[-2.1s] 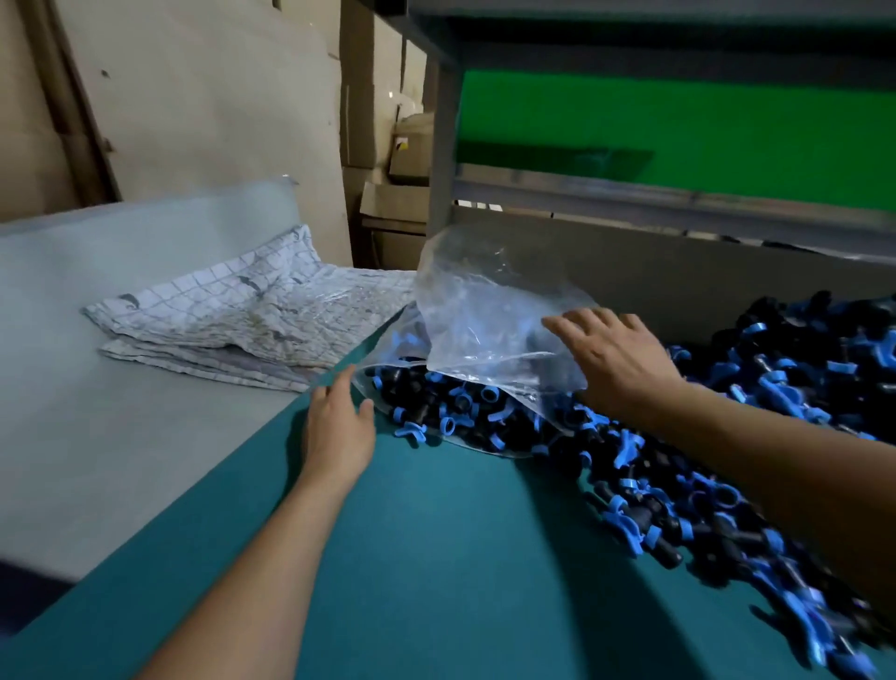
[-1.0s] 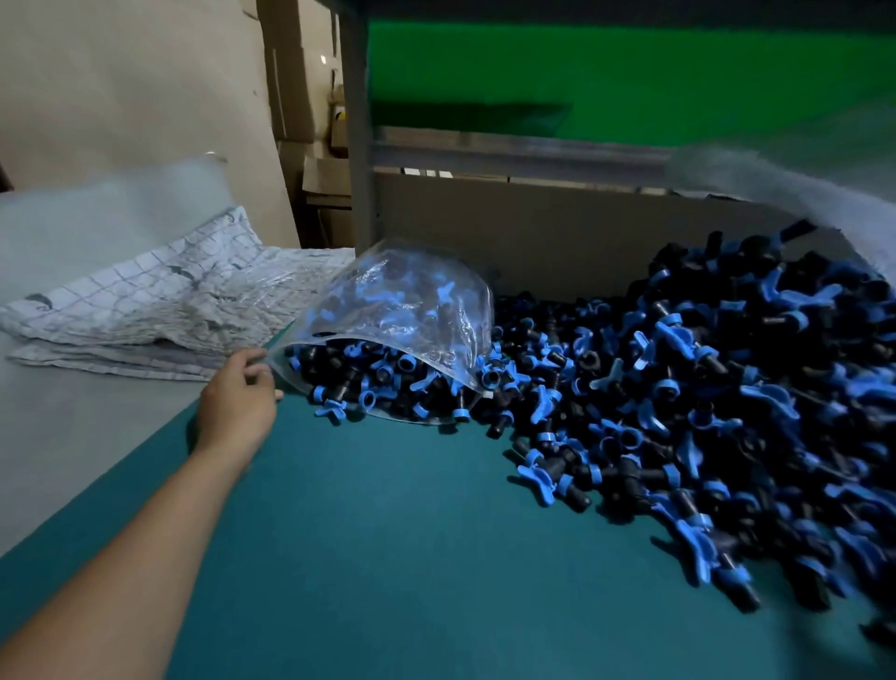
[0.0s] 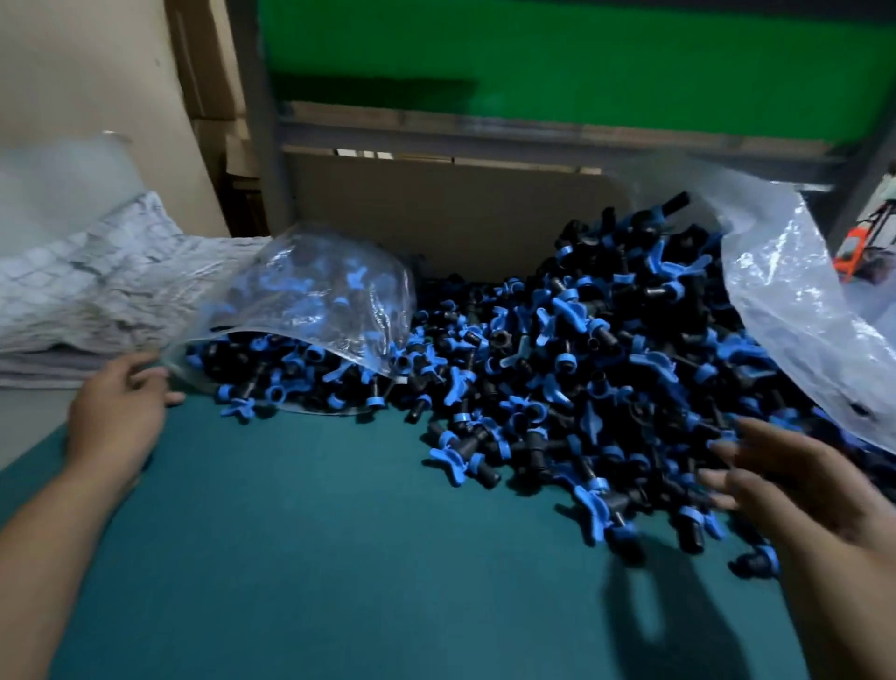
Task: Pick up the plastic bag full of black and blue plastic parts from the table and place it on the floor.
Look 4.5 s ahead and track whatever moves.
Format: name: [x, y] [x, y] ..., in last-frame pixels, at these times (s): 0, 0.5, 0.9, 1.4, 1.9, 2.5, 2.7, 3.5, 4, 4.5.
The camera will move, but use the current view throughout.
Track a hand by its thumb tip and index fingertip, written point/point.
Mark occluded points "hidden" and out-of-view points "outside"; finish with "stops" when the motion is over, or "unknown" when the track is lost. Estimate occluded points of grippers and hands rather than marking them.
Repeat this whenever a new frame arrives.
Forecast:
clear plastic bag full of parts: [301, 322] [301, 322] [301, 322] [305, 319] [306, 314] [306, 312] [305, 311] [305, 313] [310, 317] [321, 319]
left hand: [151, 374]/[154, 360] [349, 416]/[348, 413] [384, 396]/[373, 393] [355, 386]/[341, 381] [383, 391]/[377, 380] [396, 366]/[392, 367] [394, 364]/[392, 366] [358, 374]/[358, 380] [292, 359]/[292, 353] [189, 351]/[194, 347]
right hand: [725, 470]/[729, 424] [389, 359]/[388, 345] [438, 362]/[428, 359] [408, 367]/[401, 383] [390, 373]/[401, 364] [400, 366]/[408, 351] [403, 363]/[411, 348] [404, 370]/[421, 348] [381, 366]/[381, 396] [381, 363]/[369, 384]

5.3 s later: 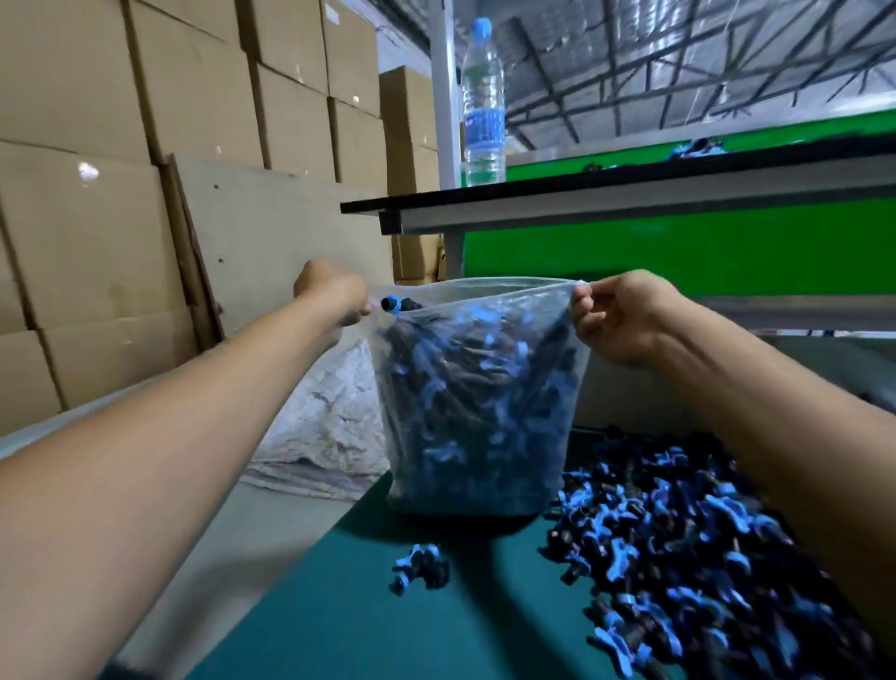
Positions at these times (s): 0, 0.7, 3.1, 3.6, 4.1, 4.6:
clear plastic bag full of parts: [479, 400] [447, 325] hidden hidden hidden [824, 515]
handful of black and blue parts: [420, 568] [420, 568] hidden hidden [507, 422] hidden
left hand: [355, 295]/[362, 297] [270, 158]/[279, 165] unknown
right hand: [585, 301]/[581, 286] [598, 161]/[605, 145] unknown

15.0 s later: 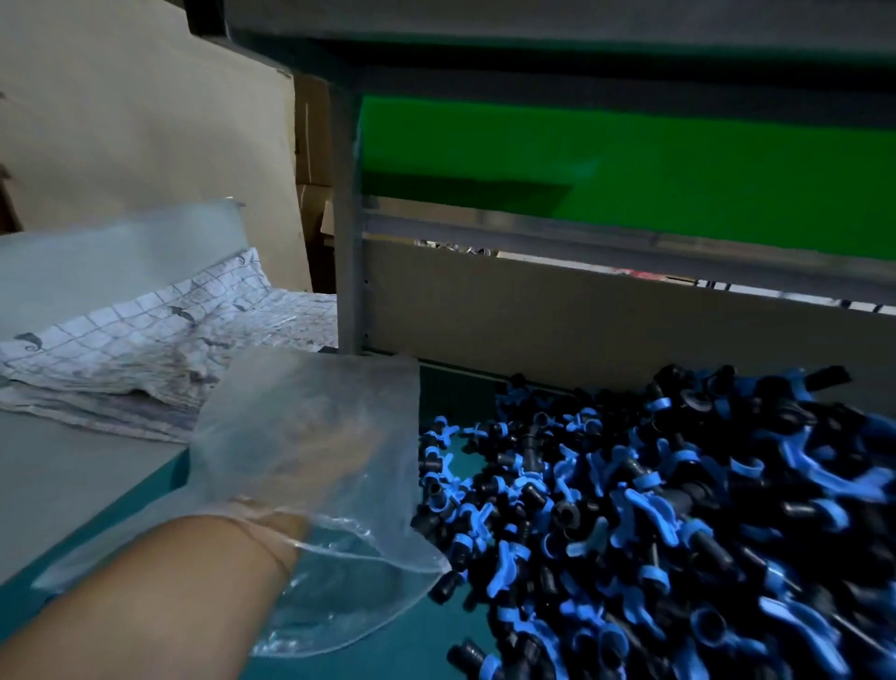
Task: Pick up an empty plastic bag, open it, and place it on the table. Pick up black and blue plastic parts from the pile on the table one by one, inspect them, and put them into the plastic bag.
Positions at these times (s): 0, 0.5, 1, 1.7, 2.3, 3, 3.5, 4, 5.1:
empty clear plastic bag: hidden [315, 468] [302, 468] [298, 500] stops
black and blue plastic valve: outside outside outside outside outside outside outside outside [344, 470]

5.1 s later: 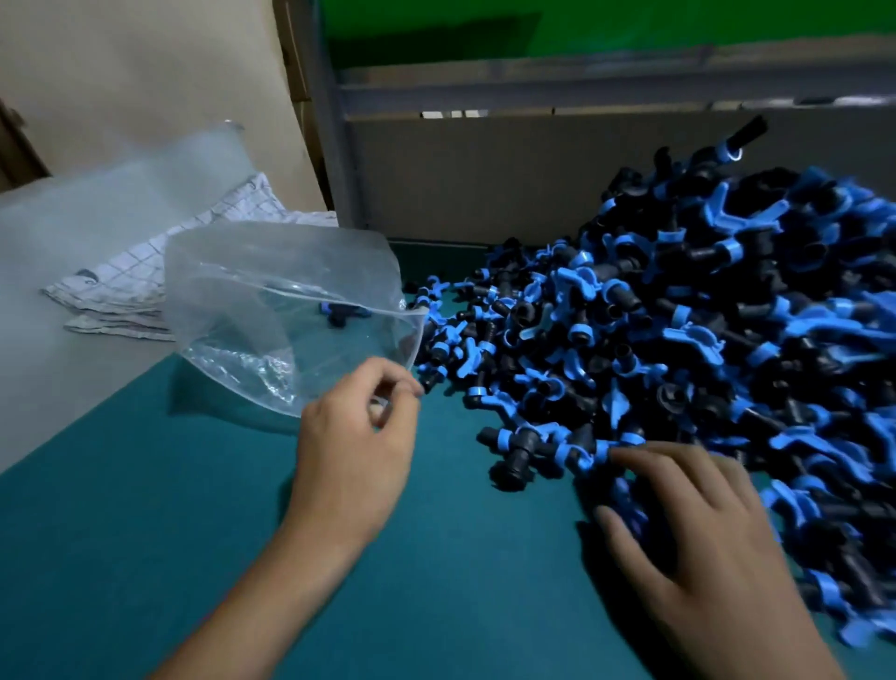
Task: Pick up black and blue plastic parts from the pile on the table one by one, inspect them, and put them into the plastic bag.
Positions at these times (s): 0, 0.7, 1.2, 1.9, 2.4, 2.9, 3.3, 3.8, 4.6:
black and blue plastic valve: [524, 451] [550, 495] [574, 461] [578, 483] [319, 362] [333, 344] stops
black and blue plastic valve: hidden hidden hidden hidden [577, 466] [577, 466] [567, 476] [584, 471] [587, 493]
left hand: [403, 387]/[409, 389] [557, 546]/[554, 467] [550, 456]/[541, 449] [534, 464]/[518, 475] [310, 374]/[288, 376] [548, 473]/[571, 439] [571, 518]/[552, 471] [547, 449]/[527, 457] [541, 457]/[526, 481]
right hand: [607, 513]/[611, 468] [587, 526]/[588, 473] [641, 487]/[636, 485] [649, 488]/[640, 518] [621, 502]/[627, 472] [582, 534]/[599, 486] [605, 522]/[599, 465] [630, 484]/[623, 481] [665, 477]/[655, 506]

